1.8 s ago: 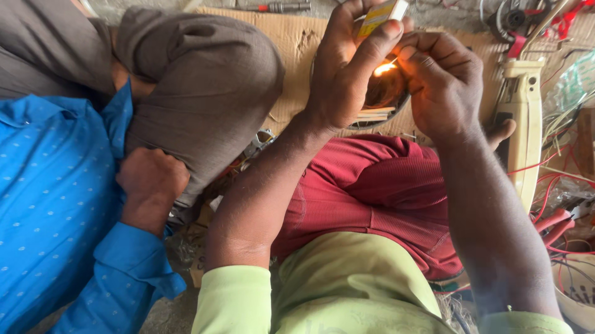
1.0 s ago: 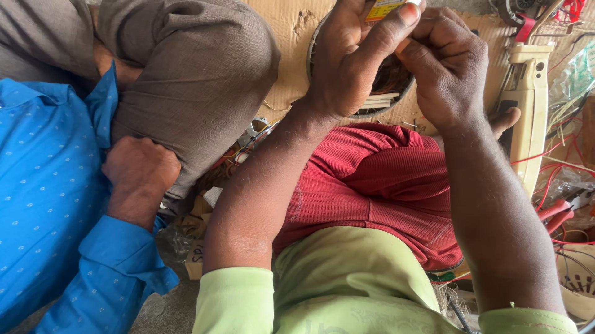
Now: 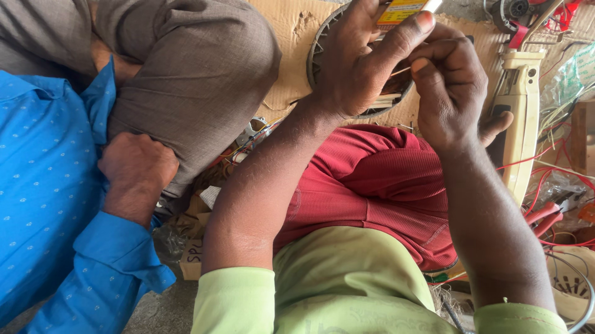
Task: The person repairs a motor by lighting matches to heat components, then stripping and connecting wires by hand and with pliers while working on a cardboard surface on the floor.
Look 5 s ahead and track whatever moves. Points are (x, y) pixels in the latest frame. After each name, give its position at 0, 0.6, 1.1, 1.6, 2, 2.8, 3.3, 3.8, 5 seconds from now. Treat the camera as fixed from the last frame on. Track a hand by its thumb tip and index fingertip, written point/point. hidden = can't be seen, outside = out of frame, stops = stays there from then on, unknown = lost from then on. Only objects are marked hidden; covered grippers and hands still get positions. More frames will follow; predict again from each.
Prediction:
yellow matchbox: (405, 10) outside (387, 11) (382, 16) (379, 20) outside outside outside outside
wooden matchstick: (401, 71) (422, 63) (382, 73) (368, 93) (371, 82) (347, 60) (344, 15) outside outside
right hand: (417, 32)/(409, 24) (428, 22)/(426, 20) (386, 38)/(380, 34) (376, 70)/(371, 56) (378, 54)/(375, 38) (345, 17)/(340, 15) outside outside outside

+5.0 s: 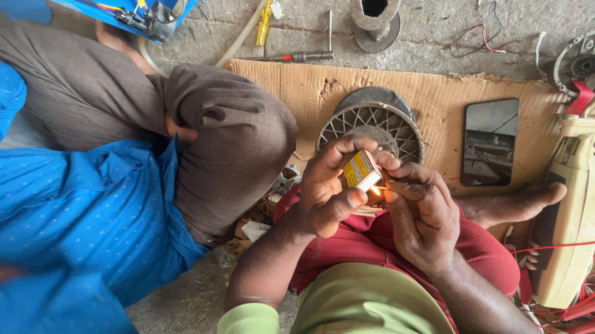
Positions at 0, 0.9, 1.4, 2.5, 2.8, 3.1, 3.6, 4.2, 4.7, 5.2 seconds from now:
yellow matchbox: (362, 171) (361, 181) (368, 189) (400, 181) (399, 182) (398, 185) (398, 183) (398, 187) stops
wooden matchstick: (380, 188) (365, 206) hidden (404, 190) (400, 193) (396, 197) (396, 190) (394, 195) hidden hidden
left hand: (358, 197)/(368, 152) (360, 199)/(371, 167) (368, 208)/(377, 174) (404, 204)/(410, 170) (407, 202)/(413, 172) (408, 203)/(414, 176) (409, 205)/(412, 173) (410, 210)/(411, 175) (410, 210)/(412, 172) (410, 214)/(412, 179)
right hand: (389, 192)/(394, 186) (376, 210)/(374, 204) (377, 210)/(378, 207) (423, 197)/(423, 187) (416, 196)/(417, 186) (411, 198)/(407, 192) (407, 194)/(403, 183) stops

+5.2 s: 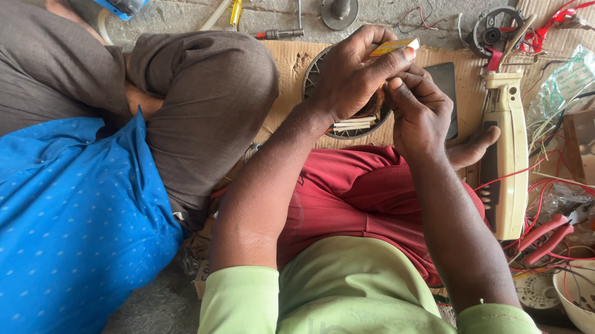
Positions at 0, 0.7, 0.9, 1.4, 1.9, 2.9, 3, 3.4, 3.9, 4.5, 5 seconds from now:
yellow matchbox: (394, 46) (396, 46) (397, 46) (398, 50) (395, 52) (391, 54) (391, 54) (390, 56) (391, 63) (391, 71) (394, 64)
left hand: (411, 50)/(402, 42) (414, 51)/(402, 43) (414, 52)/(402, 45) (416, 57)/(401, 44) (412, 59)/(398, 46) (406, 62)/(394, 48) (406, 61)/(395, 48) (407, 63)/(395, 49) (408, 73)/(394, 57) (406, 87)/(396, 69) (407, 76)/(398, 62)
right hand: (395, 77)/(391, 70) (396, 80)/(390, 68) (396, 81)/(391, 69) (395, 80)/(391, 69) (392, 79)/(388, 68) (388, 82)/(383, 73) (389, 82)/(384, 74) (388, 83)/(383, 73) (387, 87)/(384, 77) (384, 90)/(383, 86) (386, 91)/(383, 85)

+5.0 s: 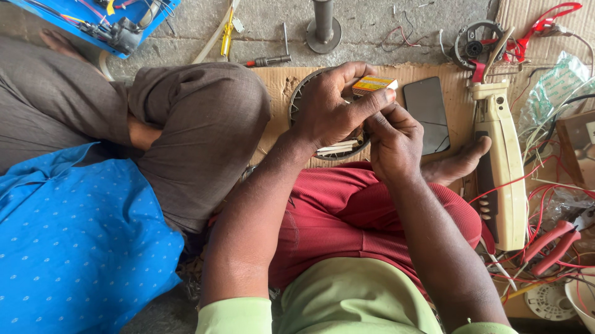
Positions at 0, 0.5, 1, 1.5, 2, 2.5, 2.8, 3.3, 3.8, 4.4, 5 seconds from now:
yellow matchbox: (375, 84) (374, 84) (373, 82) (375, 81) (373, 81) (374, 80) (375, 79) (373, 80) (368, 77) (365, 73) (364, 73)
left hand: (388, 97)/(380, 82) (387, 95)/(378, 83) (385, 91)/(377, 77) (387, 91)/(379, 81) (385, 90)/(378, 78) (386, 89)/(378, 76) (387, 89)/(379, 77) (384, 90)/(378, 80) (374, 91)/(369, 72) (374, 83)/(364, 63) (376, 83)/(364, 63)
right hand: (372, 110)/(369, 105) (371, 109)/(367, 103) (370, 107)/(367, 94) (371, 105)/(367, 92) (370, 105)/(366, 92) (369, 105)/(366, 92) (369, 105)/(367, 91) (368, 107)/(366, 93) (376, 104)/(371, 94) (374, 102)/(371, 93) (366, 108)/(364, 97)

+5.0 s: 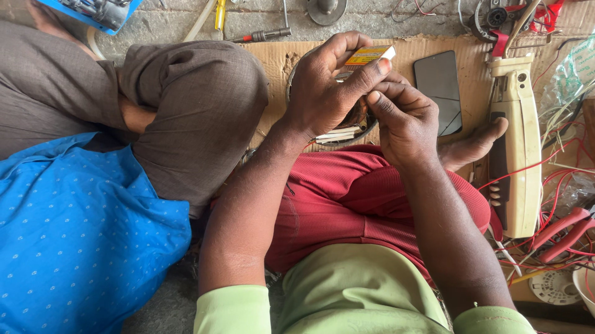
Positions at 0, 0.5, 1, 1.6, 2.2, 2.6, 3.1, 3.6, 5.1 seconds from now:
yellow matchbox: (368, 56) (366, 52) (308, 92) (366, 192) (383, 185) (384, 185) stops
left hand: (381, 68)/(368, 43) (379, 61)/(371, 39) (334, 134)/(305, 56) (318, 149)/(314, 137) (325, 110)/(329, 88) (325, 109)/(332, 90) (331, 109)/(330, 94) (332, 112)/(331, 92) (337, 121)/(336, 109)
right hand: (371, 94)/(369, 82) (478, 22)/outside (409, 145)/(405, 143) (363, 190)/(355, 186) (377, 183)/(371, 178) (378, 182)/(372, 177) (381, 185)/(375, 180) (381, 184)/(376, 181) (387, 190)/(378, 165)

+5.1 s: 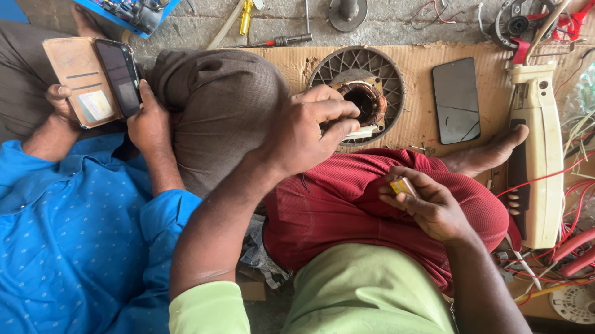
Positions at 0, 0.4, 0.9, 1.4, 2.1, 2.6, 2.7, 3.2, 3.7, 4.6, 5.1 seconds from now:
yellow matchbox: (403, 188) (536, 208) (510, 242) (467, 203) (406, 146) (397, 137) (396, 138) (397, 142) stops
copper-wound motor stator: (360, 107) (360, 107) (360, 107) (358, 110) (359, 108) (357, 109) (357, 110) (339, 119) (348, 121) (356, 133) (356, 132)
red-handled scissors: (514, 238) (514, 238) (514, 238) (514, 238) (514, 238) (514, 238) (514, 238) (514, 238) (514, 238) (514, 238) (514, 255)
left hand: (355, 125)/(354, 113) (345, 107)/(342, 102) (340, 124)/(341, 113) (339, 111)/(343, 103) (340, 110)/(344, 103) (337, 104)/(343, 102) (335, 102)/(344, 101) (305, 112)/(308, 109) (310, 111)/(310, 110) (326, 140)/(339, 140) (330, 139)/(337, 137)
right hand: (403, 195)/(394, 170) (529, 208)/(538, 194) (506, 230)/(510, 221) (501, 234)/(500, 225) (388, 142)/(394, 131) (380, 130)/(386, 112) (378, 133)/(386, 107) (558, 215)/(558, 198) (488, 246)/(497, 242) (478, 250)/(475, 238) (478, 271)/(477, 253)

